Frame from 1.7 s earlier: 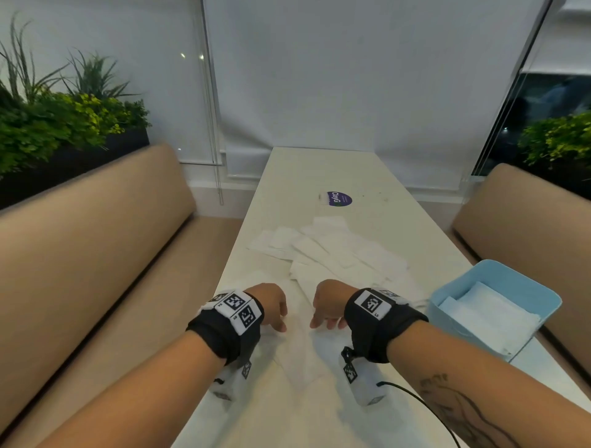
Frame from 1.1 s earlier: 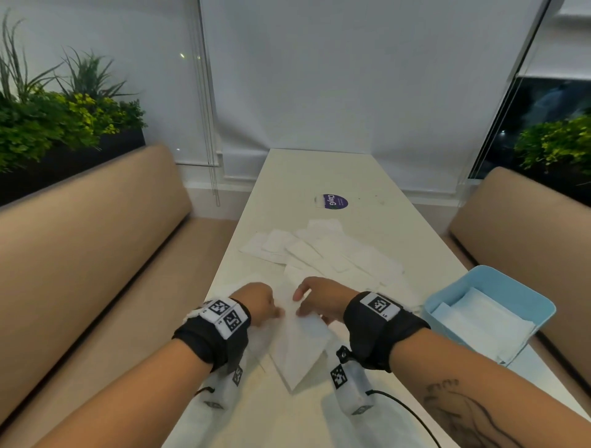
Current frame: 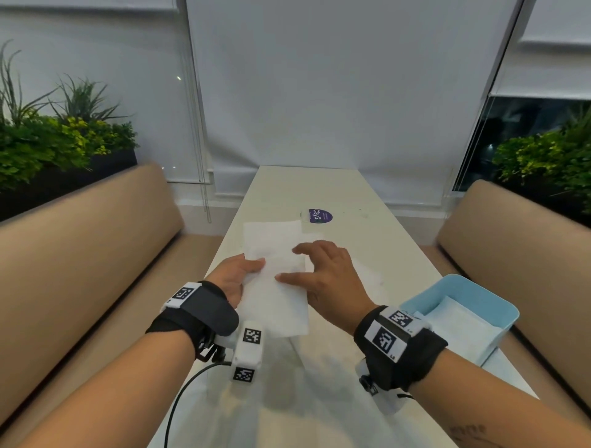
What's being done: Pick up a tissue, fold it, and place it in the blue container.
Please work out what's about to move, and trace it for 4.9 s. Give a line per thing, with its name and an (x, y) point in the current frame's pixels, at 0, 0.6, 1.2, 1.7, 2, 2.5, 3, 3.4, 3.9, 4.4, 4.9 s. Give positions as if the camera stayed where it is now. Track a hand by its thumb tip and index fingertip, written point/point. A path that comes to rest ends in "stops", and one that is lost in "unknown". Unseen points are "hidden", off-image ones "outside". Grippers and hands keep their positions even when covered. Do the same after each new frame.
white paper tissue: (275, 277) (292, 253) (294, 257) (306, 247) (314, 250) (381, 240) (466, 279) (463, 305) (462, 323) (446, 323) (434, 327)
left hand: (265, 264)/(273, 258) (270, 258)/(283, 254) (271, 251)/(288, 252) (307, 262)/(302, 243) (311, 283)/(311, 249) (365, 250)/(368, 238) (426, 265)/(435, 258) (428, 292)/(435, 297) (429, 321)/(442, 307) (397, 310)/(419, 289) (392, 315)/(414, 289)
right hand: (296, 290)/(280, 275) (307, 251)/(309, 266) (308, 254)/(320, 261) (310, 272)/(340, 224) (336, 284)/(344, 239) (402, 247)/(402, 251) (480, 275)/(488, 272) (482, 291)/(479, 296) (487, 296)/(490, 303) (490, 302)/(495, 309) (471, 319)/(464, 302)

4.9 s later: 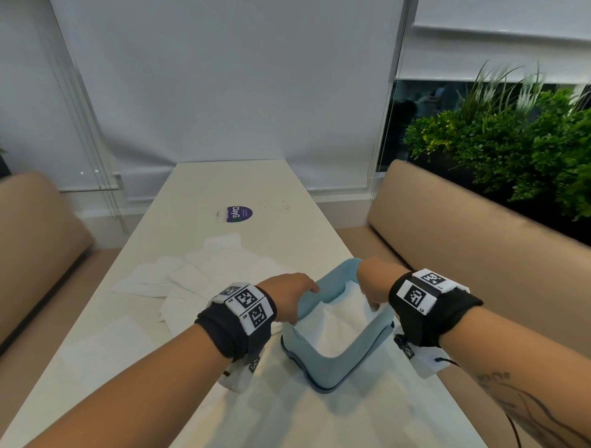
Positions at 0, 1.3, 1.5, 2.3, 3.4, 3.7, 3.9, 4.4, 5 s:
white paper tissue: (342, 319) (358, 311) stops
white paper tissue: (109, 351) hidden hidden (135, 392) (158, 299) (153, 298) (151, 299) (167, 283) (165, 286)
left hand: (293, 318)/(317, 284) (215, 299)/(219, 288) (144, 328)/(146, 318) (93, 383)/(99, 370) (125, 282)/(110, 252) (128, 278)/(121, 253) (132, 279)/(138, 260) (129, 295)/(144, 280) (131, 303)/(138, 290)
right hand: (372, 305)/(368, 288) (245, 286)/(245, 285) (186, 305)/(186, 307) (125, 360)/(141, 355) (178, 280)/(146, 242) (160, 307)/(130, 296) (146, 320)/(125, 315) (173, 276)/(193, 293) (178, 268)/(193, 282)

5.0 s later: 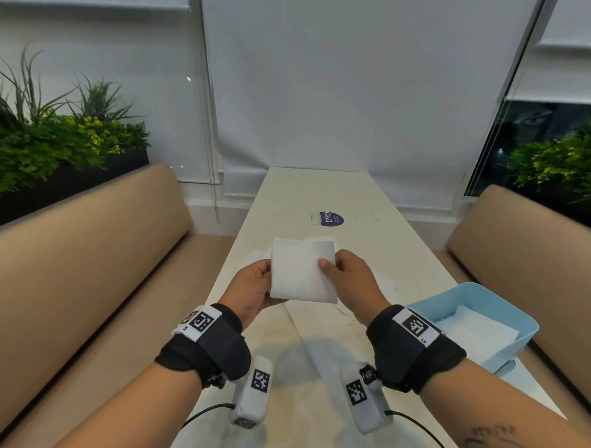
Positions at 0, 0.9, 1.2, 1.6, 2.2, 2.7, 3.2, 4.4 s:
white paper tissue: (304, 270) (304, 274) (306, 273) (304, 265) (305, 268) (314, 270) (323, 272) (407, 259)
left hand: (283, 278)/(292, 268) (299, 281)/(298, 269) (298, 276)/(298, 275) (290, 269)/(292, 266) (290, 267)/(289, 260) (292, 293)/(284, 273) (316, 298)/(313, 264) (346, 280)/(346, 271)
right hand: (322, 257)/(334, 271) (324, 259)/(331, 271) (327, 258)/(333, 268) (308, 268)/(334, 249) (318, 290)/(324, 284) (326, 291)/(331, 284) (314, 273)/(317, 275) (392, 261)/(391, 266)

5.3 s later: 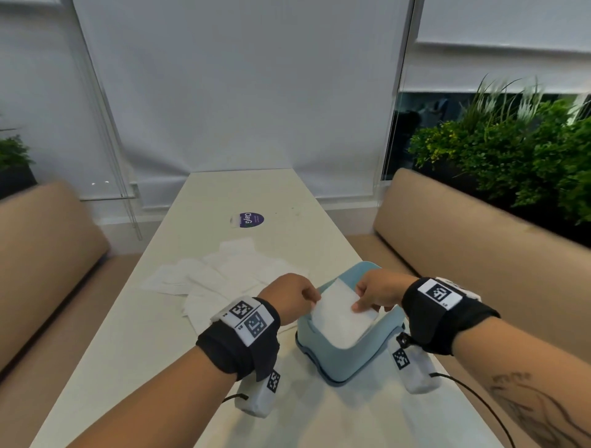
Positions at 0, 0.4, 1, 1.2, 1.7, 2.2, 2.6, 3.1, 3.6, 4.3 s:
white paper tissue: (342, 314) (341, 322) (323, 319) stops
white paper tissue: (205, 311) (205, 311) (205, 311) (205, 311) (205, 311) (211, 342) (194, 326) (192, 316) (175, 304) (173, 309)
left hand: (308, 298)/(317, 295) (308, 308)/(313, 297) (273, 291)/(273, 287) (231, 296)/(232, 293) (173, 332)/(172, 332) (172, 342)/(167, 349) (174, 296)/(183, 343) (179, 287)/(185, 275) (167, 277)/(182, 273) (158, 282)/(172, 262)
right hand: (352, 308)/(364, 305) (349, 323)/(366, 319) (340, 301)/(348, 284) (297, 281)/(306, 278) (228, 338)/(245, 330) (230, 340)/(252, 331) (209, 302)/(214, 306) (224, 271)/(214, 265) (191, 308)/(175, 297) (189, 297)/(209, 316)

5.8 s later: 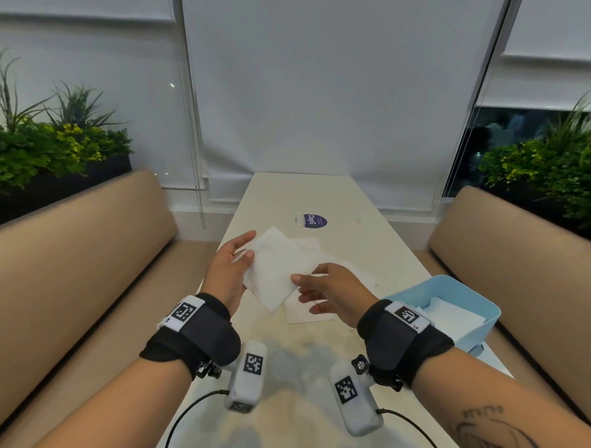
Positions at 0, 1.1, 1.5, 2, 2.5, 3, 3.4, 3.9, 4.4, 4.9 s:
white paper tissue: (275, 268) (295, 263) (298, 249) (349, 236) (450, 272) (450, 293) (437, 306) (439, 320) (441, 305) (427, 319)
light blue plastic container: (447, 317) (447, 317) (447, 317) (447, 317) (453, 335) (429, 339) (423, 340) stops
left hand: (252, 252)/(256, 233) (270, 251)/(272, 232) (269, 242)/(271, 223) (319, 229)/(319, 209) (398, 319)/(406, 308) (368, 328)/(373, 330) (399, 319)/(403, 322) (394, 351)/(395, 343) (391, 354)/(410, 347) (386, 351)/(402, 347)
right hand: (291, 278)/(303, 272) (329, 242)/(316, 256) (303, 279)/(307, 282) (362, 242)/(367, 249) (467, 260)/(470, 266) (462, 280)/(468, 282) (447, 290)/(449, 292) (445, 299)/(439, 297) (433, 269)/(434, 271) (416, 293)/(406, 291)

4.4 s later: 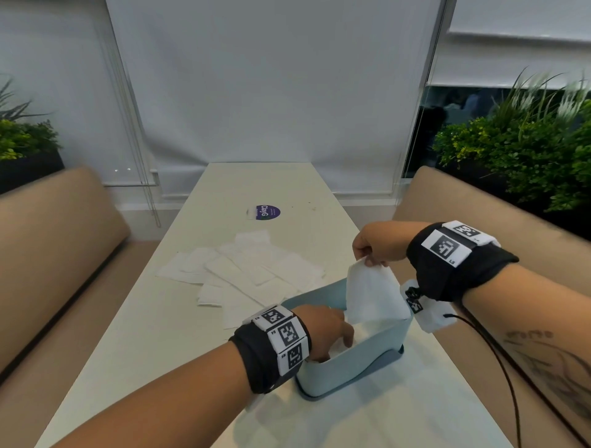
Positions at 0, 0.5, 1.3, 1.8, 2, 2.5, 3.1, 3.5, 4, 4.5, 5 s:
white paper tissue: (374, 296) (364, 310) (364, 322) (344, 323) (357, 327) (356, 323) (353, 305) (366, 294) (361, 299) (358, 311) (356, 318)
left hand: (324, 353)/(346, 342) (319, 351)/(340, 342) (315, 344)/(341, 344) (315, 349)/(318, 344) (328, 347)/(328, 329) (337, 327)/(335, 304) (323, 300)/(342, 290) (319, 298)/(335, 280) (325, 321)/(335, 303) (322, 319)/(337, 308) (318, 308)/(323, 305)
right hand: (368, 258)/(366, 260) (353, 284)/(345, 282) (361, 311)/(352, 319) (350, 334)/(370, 329) (363, 290)/(365, 298) (365, 298)/(373, 310) (361, 295)/(347, 274) (373, 280)/(371, 263) (365, 268)/(363, 261) (367, 284)/(362, 283) (361, 284)/(356, 285)

